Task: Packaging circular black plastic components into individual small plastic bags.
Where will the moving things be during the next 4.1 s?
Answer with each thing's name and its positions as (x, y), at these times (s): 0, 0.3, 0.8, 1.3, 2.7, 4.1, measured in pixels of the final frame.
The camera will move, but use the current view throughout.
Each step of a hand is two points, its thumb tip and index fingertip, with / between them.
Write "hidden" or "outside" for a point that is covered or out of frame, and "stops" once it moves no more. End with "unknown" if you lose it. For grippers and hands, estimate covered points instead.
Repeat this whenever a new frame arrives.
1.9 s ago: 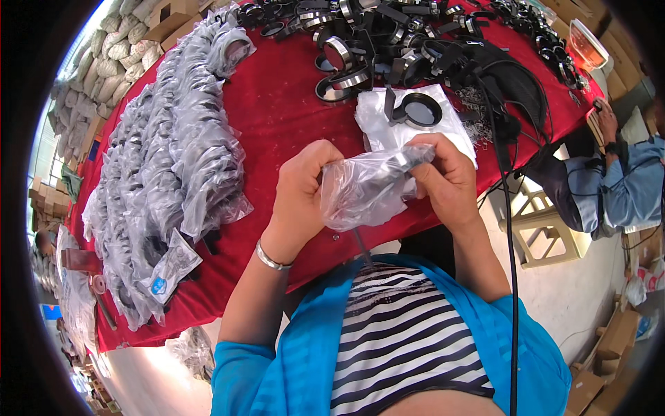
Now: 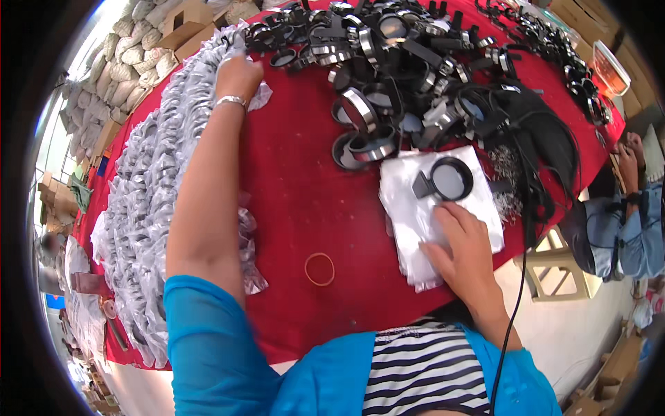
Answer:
black cup holder with silver rim: (359, 109) (359, 109) (359, 109) (359, 109) (359, 109) (329, 180)
black cup holder with silver rim: (373, 145) (373, 145) (373, 145) (373, 145) (373, 145) (375, 173)
small clear plastic bag: hidden (430, 209) (409, 253) (400, 268) (405, 253) (396, 265)
small clear plastic bag: hidden hidden hidden hidden (439, 293) (413, 312)
left hand: (257, 64)/(246, 67) (382, 110)/(380, 122) (396, 219)/(414, 217) (354, 208)/(370, 200) (345, 235)/(339, 239) (341, 199)/(322, 168)
right hand: (432, 244)/(440, 217) (446, 214)/(450, 215) (406, 283)/(411, 269) (447, 245)/(439, 239) (468, 241)/(467, 221) (429, 264)/(432, 266)

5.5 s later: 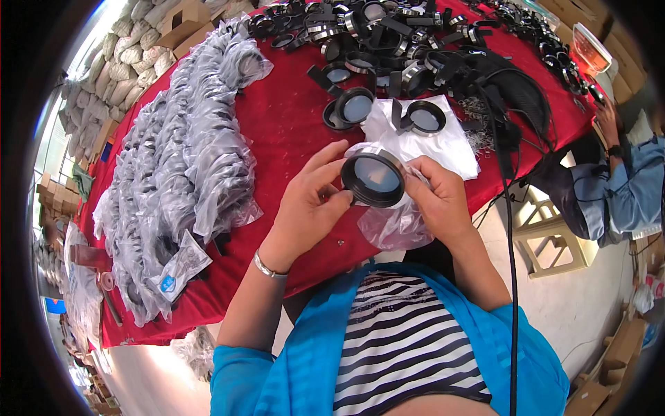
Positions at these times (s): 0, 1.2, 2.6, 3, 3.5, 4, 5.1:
black cup holder with silver rim: (373, 180) (399, 170) (362, 163) (376, 157) (263, 65) (251, 64) (243, 53)
small clear plastic bag: (393, 198) (386, 182) (361, 171) (376, 162) (264, 66) (251, 64) (243, 54)
small clear plastic bag: (397, 229) (409, 226) (374, 246) (378, 242) (413, 229) (428, 220) (413, 168)
left hand: (348, 200)/(360, 164) (373, 184)/(371, 164) (353, 161)/(361, 167) (361, 177)/(364, 160) (253, 73)/(250, 70) (238, 70)/(237, 70) (421, 94)/(433, 99)
right hand: (404, 178)/(402, 177) (399, 177)/(402, 161) (373, 225)/(379, 216) (382, 215)/(380, 202) (425, 193)/(422, 192) (448, 190)/(443, 195) (440, 140)/(433, 136)

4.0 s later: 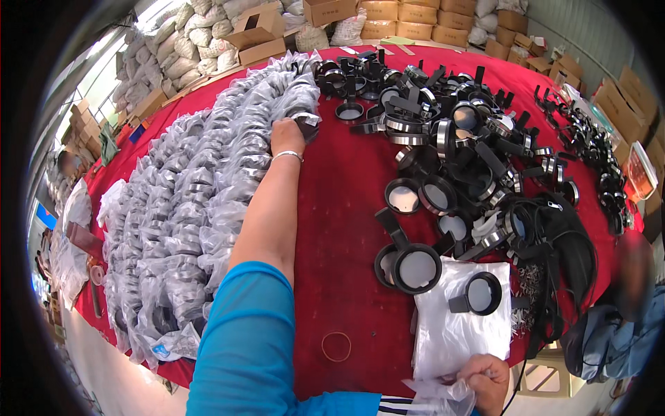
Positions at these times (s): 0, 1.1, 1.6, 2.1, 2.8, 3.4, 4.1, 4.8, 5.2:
black cup holder with silver rim: (417, 268) (417, 268) (417, 268) (417, 268) (417, 268) (413, 255) (359, 319) (334, 280) (437, 354)
small clear plastic bag: (441, 398) (454, 383) outside (433, 413) (437, 412) (450, 414) outside outside (469, 415)
left hand: (289, 127)/(288, 126) (496, 311)/(501, 302) (440, 383)/(424, 366) (403, 336)/(395, 341) (410, 359)/(398, 362) (395, 274)/(400, 265) (354, 310)/(364, 295) (312, 279)/(313, 264) (380, 341)/(404, 330)
right hand: (470, 379)/(464, 375) (486, 335)/(480, 322) (453, 360)/(443, 358) (479, 356)/(465, 358) (461, 361)/(453, 369) (471, 377)/(468, 372) (469, 377)/(468, 375) (473, 376)/(468, 374) (486, 368)/(479, 353)

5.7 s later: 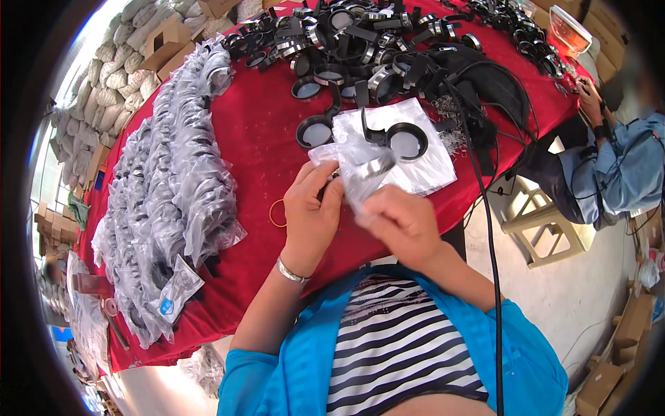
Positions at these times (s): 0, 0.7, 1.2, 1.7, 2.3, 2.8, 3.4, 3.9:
black cup holder with silver rim: (366, 168) (397, 182) (374, 193) (255, 81) (222, 85) (222, 79) stops
black cup holder with silver rim: (315, 133) (315, 133) (315, 133) (315, 133) (315, 133) (324, 132) (301, 144) (301, 144)
black cup holder with bracket: (405, 141) (405, 141) (405, 141) (405, 141) (405, 141) (405, 141) (405, 141) (389, 123)
small clear plastic bag: (356, 172) (371, 196) (371, 190) (256, 83) (222, 85) stops
left hand: (333, 180)/(337, 164) (323, 185)/(334, 175) (351, 210)/(347, 178) (241, 96)/(239, 98) (210, 95)/(210, 98) (321, 149)/(313, 141) (368, 158)/(361, 140) (379, 170)/(369, 140)
right hand: (367, 217)/(365, 214) (395, 190)/(393, 173) (391, 197)/(392, 174) (410, 182)/(407, 178) (473, 156)/(460, 167) (425, 183)/(425, 176) (394, 172)/(394, 149) (380, 122)/(385, 96)

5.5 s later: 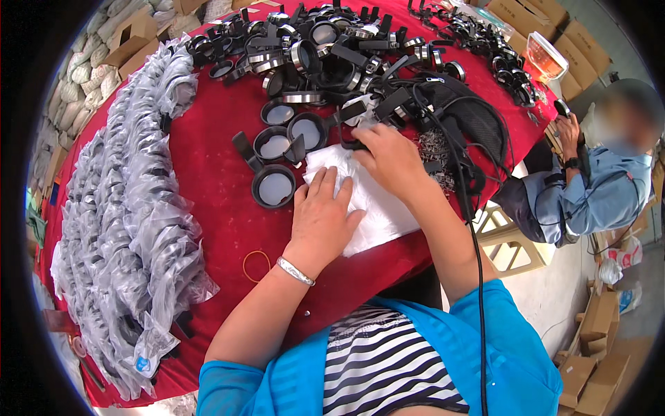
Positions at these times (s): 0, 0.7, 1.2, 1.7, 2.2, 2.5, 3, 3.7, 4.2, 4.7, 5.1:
black cup holder with silver rim: (273, 187) (273, 187) (273, 187) (273, 187) (273, 187) (273, 187) (278, 184) (277, 184) (279, 205) (279, 215) (286, 199)
black cup holder with bracket: (369, 140) (369, 159) stops
small clear plastic bag: hidden (366, 205) (379, 180) (313, 251) (314, 240) (342, 275) (355, 246) (352, 229) (356, 233) (354, 230) (355, 219)
left hand: (357, 212)/(348, 179) (348, 199)/(341, 181) (303, 207)/(310, 201) (294, 241)/(310, 230) (261, 241)/(263, 233) (348, 266)/(330, 264) (281, 209)/(271, 206) (259, 223)/(258, 206) (242, 212)/(245, 187) (249, 247)/(262, 215) (261, 245)/(262, 209)
right hand: (358, 158)/(360, 139) (371, 220)/(375, 191) (409, 169)/(403, 176) (340, 274)/(337, 260) (351, 233)/(348, 235) (342, 240)/(343, 256) (415, 213)/(403, 218) (407, 209)/(402, 207) (408, 211)/(404, 213) (404, 207)/(401, 209) (404, 197)/(397, 197)

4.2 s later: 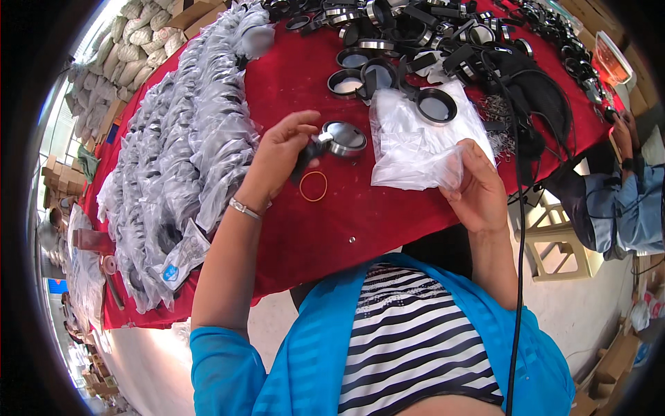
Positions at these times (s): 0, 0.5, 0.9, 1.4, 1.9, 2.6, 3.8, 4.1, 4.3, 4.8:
black cup holder with silver rim: (344, 138) (342, 142) (351, 124) (379, 159) (384, 145) (414, 166) (268, 48) (264, 48) (262, 37) (263, 39)
small clear plastic bag: (414, 156) (412, 154) (413, 146) (387, 141) (373, 155) (375, 171) (269, 46) (262, 47) (260, 30) (261, 40)
left hand: (306, 139)/(313, 118) (308, 168)/(326, 138) (320, 161)/(327, 131) (364, 179)/(359, 154) (362, 182)/(361, 159) (329, 179)/(325, 174) (255, 53)/(254, 55) (255, 60)/(249, 60) (267, 33)/(258, 33) (371, 74)/(378, 74)
right hand: (466, 152)/(462, 152) (463, 148)/(460, 150) (464, 141)/(458, 140) (418, 173)/(410, 169) (441, 149)/(442, 133) (418, 159)/(417, 155) (456, 161)/(454, 156) (462, 158)/(460, 151) (432, 171)/(438, 137) (430, 149)/(433, 148)

